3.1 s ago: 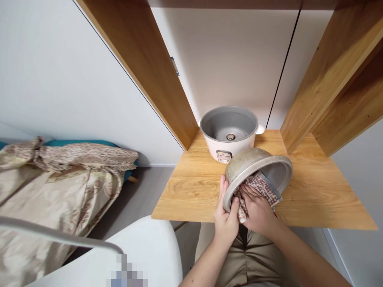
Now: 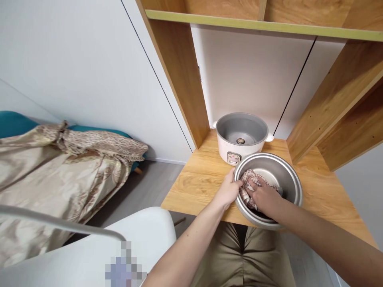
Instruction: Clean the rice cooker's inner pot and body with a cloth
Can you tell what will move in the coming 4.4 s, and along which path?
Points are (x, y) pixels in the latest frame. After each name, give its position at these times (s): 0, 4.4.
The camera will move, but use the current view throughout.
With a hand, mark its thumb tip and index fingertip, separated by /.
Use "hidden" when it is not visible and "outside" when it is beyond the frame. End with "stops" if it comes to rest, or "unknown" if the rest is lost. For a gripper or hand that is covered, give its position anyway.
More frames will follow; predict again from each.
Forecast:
brown and white patterned cloth: (254, 186) (264, 197)
left hand: (243, 184)/(245, 171) (242, 173)/(243, 160)
right hand: (250, 199)/(242, 189) (266, 200)/(260, 189)

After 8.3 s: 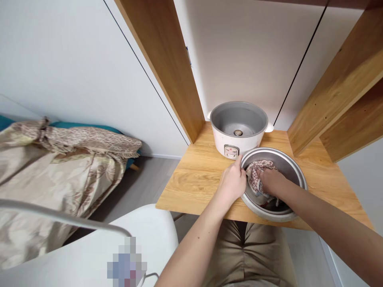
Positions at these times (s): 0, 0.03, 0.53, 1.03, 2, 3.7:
left hand: (241, 169)/(242, 156) (241, 170)/(242, 157) (245, 164)/(242, 159) (242, 164)/(242, 165) (243, 175)/(238, 171) (243, 161)/(242, 164)
right hand: (265, 183)/(257, 172) (265, 183)/(257, 172) (266, 186)/(251, 180) (263, 188)/(250, 176) (260, 188)/(252, 180) (261, 190)/(254, 174)

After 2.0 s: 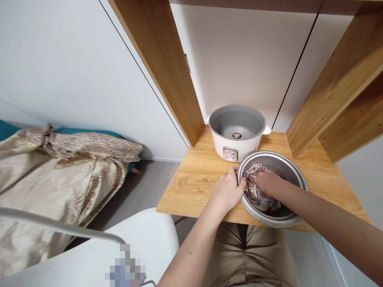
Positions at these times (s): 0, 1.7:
left hand: (242, 177)/(237, 174) (242, 164)/(242, 166)

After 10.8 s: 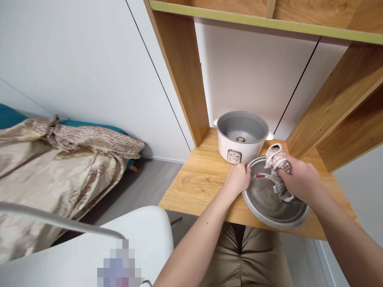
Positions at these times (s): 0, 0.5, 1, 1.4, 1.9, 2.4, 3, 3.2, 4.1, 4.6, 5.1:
metal inner pot: (276, 193) (278, 205) (278, 206) (278, 206) (279, 203) stops
brown and white patterned cloth: (279, 167) (261, 170) stops
left hand: (249, 166)/(250, 169) (254, 172)/(259, 168) (253, 171)/(259, 169) stops
right hand: (279, 168)/(279, 164) (259, 169)/(255, 162) (260, 165)/(259, 165) (262, 164)/(262, 165) (259, 166)/(258, 162) (259, 164)/(259, 162) (257, 165)/(259, 164) (258, 165)/(259, 163) (257, 165)/(260, 164) (261, 164)/(262, 161) (260, 163)/(262, 162)

